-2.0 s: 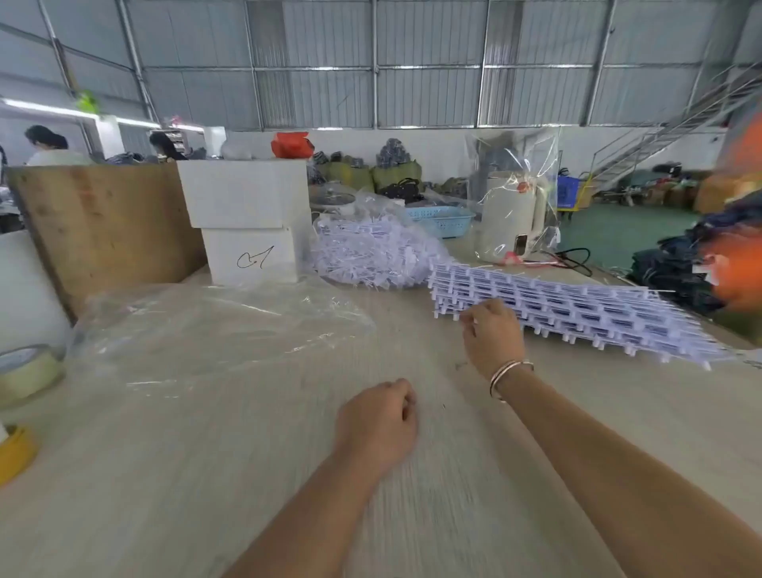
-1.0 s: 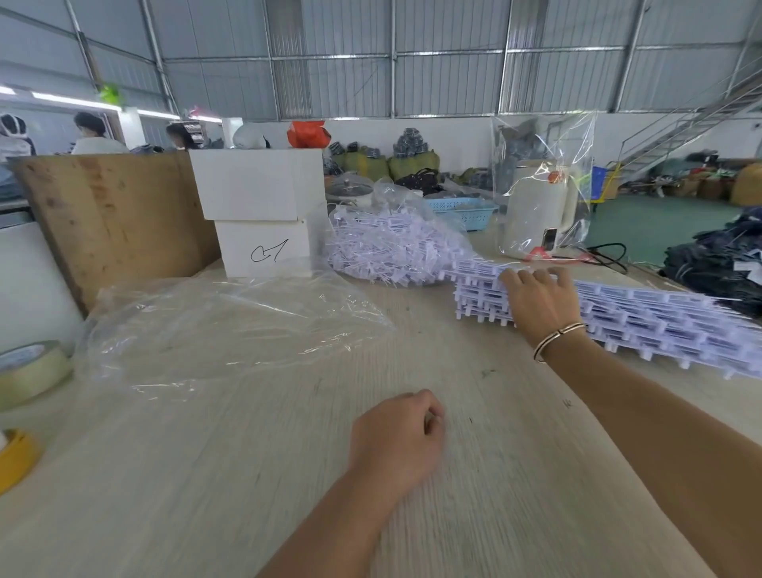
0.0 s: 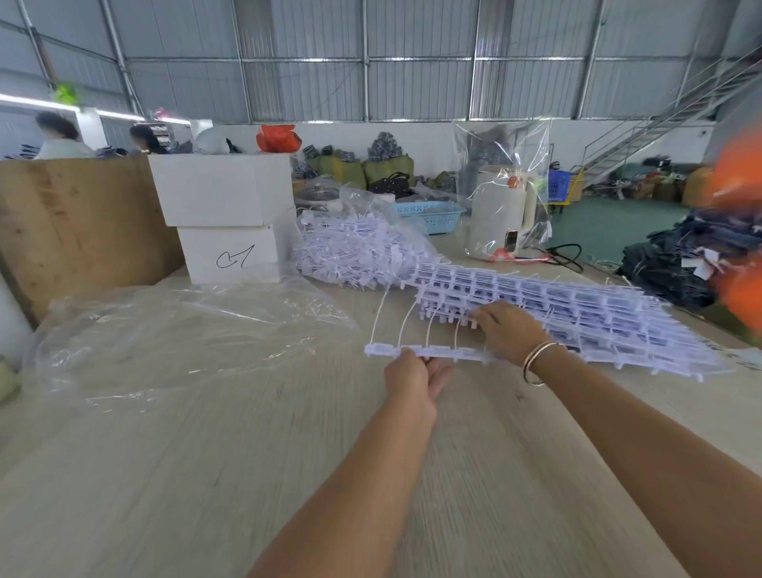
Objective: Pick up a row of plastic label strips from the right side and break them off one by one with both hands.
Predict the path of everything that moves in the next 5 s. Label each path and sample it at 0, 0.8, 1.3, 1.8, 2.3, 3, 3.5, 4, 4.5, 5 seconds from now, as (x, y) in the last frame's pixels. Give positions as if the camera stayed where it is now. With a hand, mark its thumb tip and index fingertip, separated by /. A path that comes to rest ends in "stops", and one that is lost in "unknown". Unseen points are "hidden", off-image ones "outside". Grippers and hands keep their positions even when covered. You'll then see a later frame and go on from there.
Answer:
row of white plastic label ties: (530, 346) (281, 439) (227, 447) (238, 443) (239, 446) (201, 455) (221, 451) (251, 430) (252, 422) (223, 435)
bunch of loose white label ties: hidden hidden hidden hidden hidden (429, 496) (404, 488) stops
left hand: (412, 349)/(428, 348) (327, 338)/(331, 360) (354, 381)/(350, 406) (371, 386)/(361, 416) (360, 366)/(374, 390) (331, 387)/(342, 393) (364, 394)/(378, 387) (361, 392)/(356, 425) (357, 371)/(370, 400) (319, 356)/(329, 384)
right hand: (476, 315)/(472, 315) (465, 309)/(467, 332) (384, 390)/(394, 406) (377, 404)/(375, 411) (375, 384)/(366, 388) (416, 378)/(420, 396) (374, 385)/(367, 381) (367, 405)/(375, 413) (372, 383)/(369, 390) (407, 368)/(413, 384)

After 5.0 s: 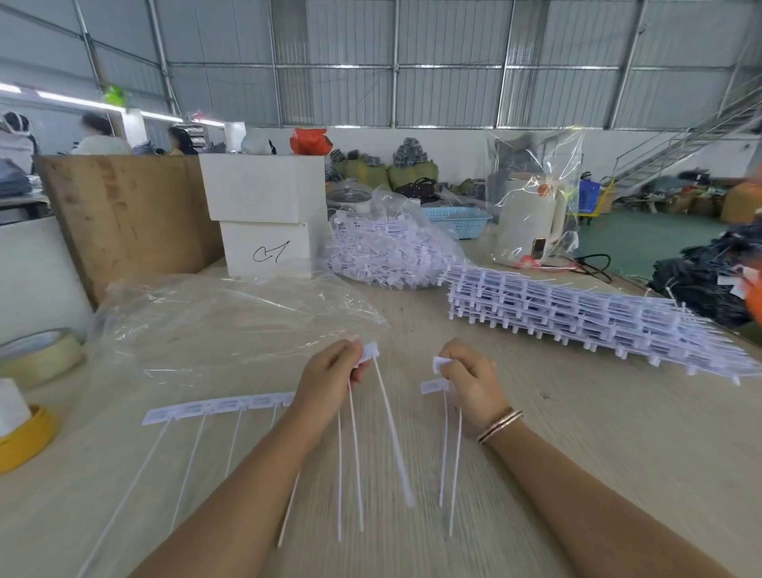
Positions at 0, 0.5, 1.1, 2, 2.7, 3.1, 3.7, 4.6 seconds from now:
row of white plastic label ties: (268, 408) (274, 404) (275, 405) (304, 398) (312, 397) (292, 396) (307, 397) (316, 392)
left hand: (356, 343)/(364, 369) (367, 368)/(375, 371) (373, 370)/(381, 368) (388, 367)/(382, 393) (387, 358)/(387, 388) (369, 351)/(383, 373) (389, 372)/(396, 356) (389, 362)/(378, 387)
right hand: (439, 358)/(445, 373) (430, 377)/(409, 357) (434, 365)/(435, 371) (398, 383)/(402, 385) (406, 369)/(405, 377) (443, 345)/(439, 354) (398, 371)/(387, 372) (398, 378)/(408, 385)

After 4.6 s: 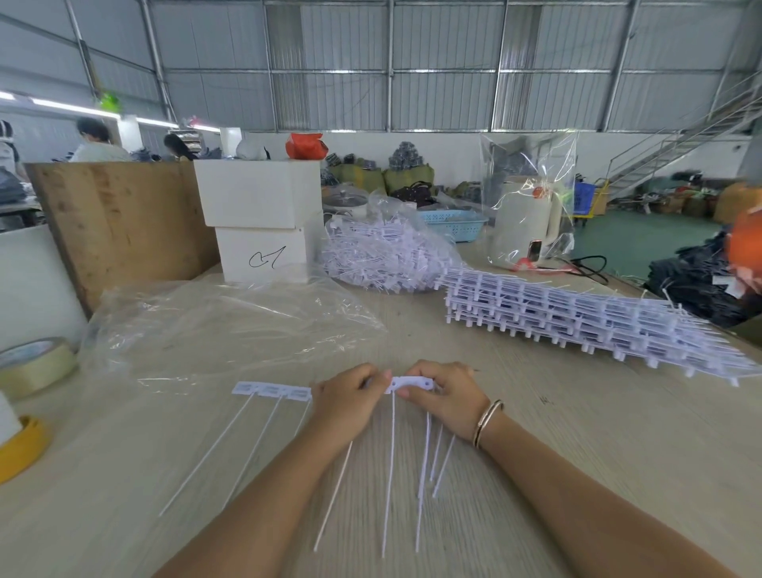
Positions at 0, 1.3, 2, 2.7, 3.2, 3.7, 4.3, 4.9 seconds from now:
row of white plastic label ties: (312, 399) (317, 392) (293, 398) (350, 396) (344, 406) (346, 404) (296, 404) (339, 397)
bunch of loose white label ties: (437, 453) (437, 453) (441, 427) (433, 451) (433, 451) (433, 451) (431, 425) (437, 454)
left hand: (386, 368)/(375, 394) (381, 366)/(383, 391) (354, 371)/(367, 365) (379, 362)/(382, 375) (391, 376)/(383, 404) (382, 368)/(389, 393) (345, 376)/(358, 380) (387, 378)/(388, 360)
right hand: (395, 384)/(406, 391) (401, 375)/(395, 384) (426, 372)/(426, 357) (413, 367)/(411, 383) (394, 388)/(399, 408) (393, 378)/(397, 394) (422, 365)/(433, 365) (392, 378)/(385, 370)

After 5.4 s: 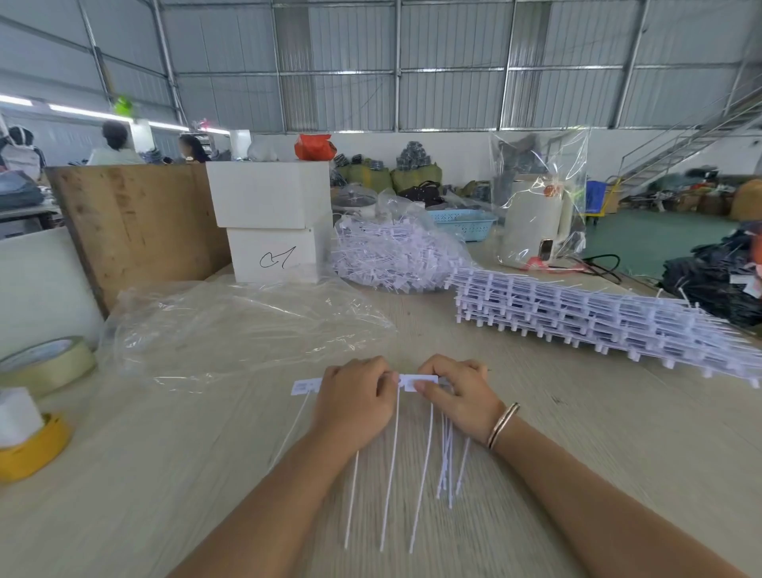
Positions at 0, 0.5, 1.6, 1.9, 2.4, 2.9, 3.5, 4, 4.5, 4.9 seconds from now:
row of white plastic label ties: (369, 399) (375, 402) (336, 400) (338, 399) (369, 396) (390, 396) (388, 393) (394, 388) (349, 386) (389, 389)
bunch of loose white label ties: (450, 450) (450, 450) (445, 429) (448, 428) (448, 445) stops
left hand: (390, 367)/(386, 383) (399, 373)/(394, 394) (366, 374)/(378, 381) (363, 373)/(384, 361) (394, 374)/(407, 351) (401, 377)/(396, 401) (392, 369)/(395, 390) (397, 364)/(403, 386) (360, 342)/(375, 354) (399, 372)/(388, 377)
right hand: (410, 378)/(415, 387) (407, 379)/(406, 384) (449, 370)/(450, 385) (439, 374)/(434, 359) (400, 383)/(397, 386) (404, 382)/(411, 388) (409, 379)/(398, 381) (415, 370)/(413, 376) (429, 361)/(432, 369) (436, 357)/(433, 344)

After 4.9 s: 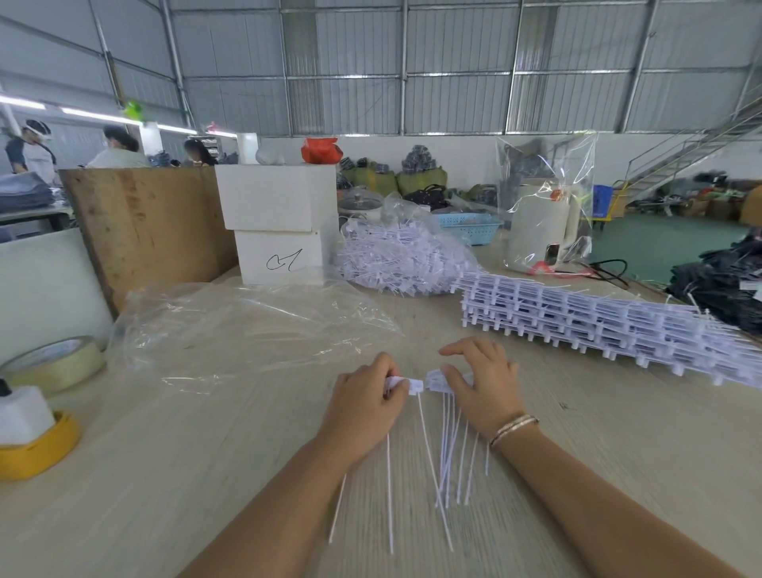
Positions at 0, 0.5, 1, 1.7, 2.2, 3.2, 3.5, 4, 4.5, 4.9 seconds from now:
row of white plastic label ties: (395, 393) (409, 402) (409, 401) (405, 398) (400, 399) (409, 405) (403, 396) (409, 396) (411, 396) (371, 402)
left hand: (405, 375)/(394, 381) (410, 382)/(405, 394) (409, 384)/(398, 402) (402, 377)/(389, 399) (401, 382)/(388, 402) (406, 399)/(419, 400) (399, 383)/(402, 373) (406, 384)/(407, 398) (403, 380)/(400, 395) (386, 366)/(384, 376)
right hand: (442, 361)/(439, 348) (422, 382)/(425, 393) (411, 388)/(412, 395) (410, 386)/(406, 391) (410, 391)/(408, 396) (413, 380)/(404, 368) (404, 382)/(413, 392) (401, 392)/(416, 405) (404, 388)/(401, 397) (414, 376)/(410, 394)

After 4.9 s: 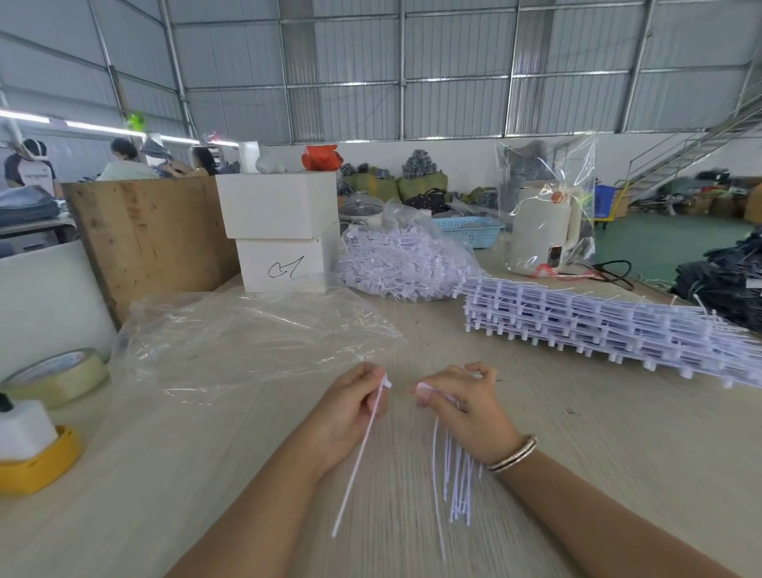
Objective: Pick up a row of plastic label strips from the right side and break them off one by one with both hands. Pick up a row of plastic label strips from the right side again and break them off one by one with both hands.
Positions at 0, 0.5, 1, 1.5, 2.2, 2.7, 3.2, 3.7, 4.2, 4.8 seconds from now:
row of white plastic label ties: (374, 411) (383, 410) (411, 397) hidden hidden hidden hidden hidden hidden hidden
bunch of loose white label ties: (458, 465) (457, 436) (457, 463) (459, 429) (435, 404) (421, 415) (396, 380) (384, 376) (393, 376) (393, 376)
row of white plastic label ties: hidden hidden hidden hidden hidden hidden hidden (610, 305) (620, 306) (609, 330)
left hand: (389, 374)/(387, 384) (374, 385)/(376, 379) (408, 382)/(417, 373) (417, 386)/(421, 388) (439, 402)/(427, 402) (400, 412)/(421, 403) (383, 379)/(392, 361) (461, 395)/(478, 394) (506, 360)/(517, 352) (516, 319)/(531, 331)
right hand: (417, 384)/(414, 403) (457, 372)/(453, 373) (418, 383)/(406, 389) (459, 364)/(469, 379) (448, 419)/(434, 426) (431, 436)/(410, 389) (418, 383)/(407, 359) (508, 337)/(502, 333) (551, 319)/(537, 316) (542, 315)/(535, 318)

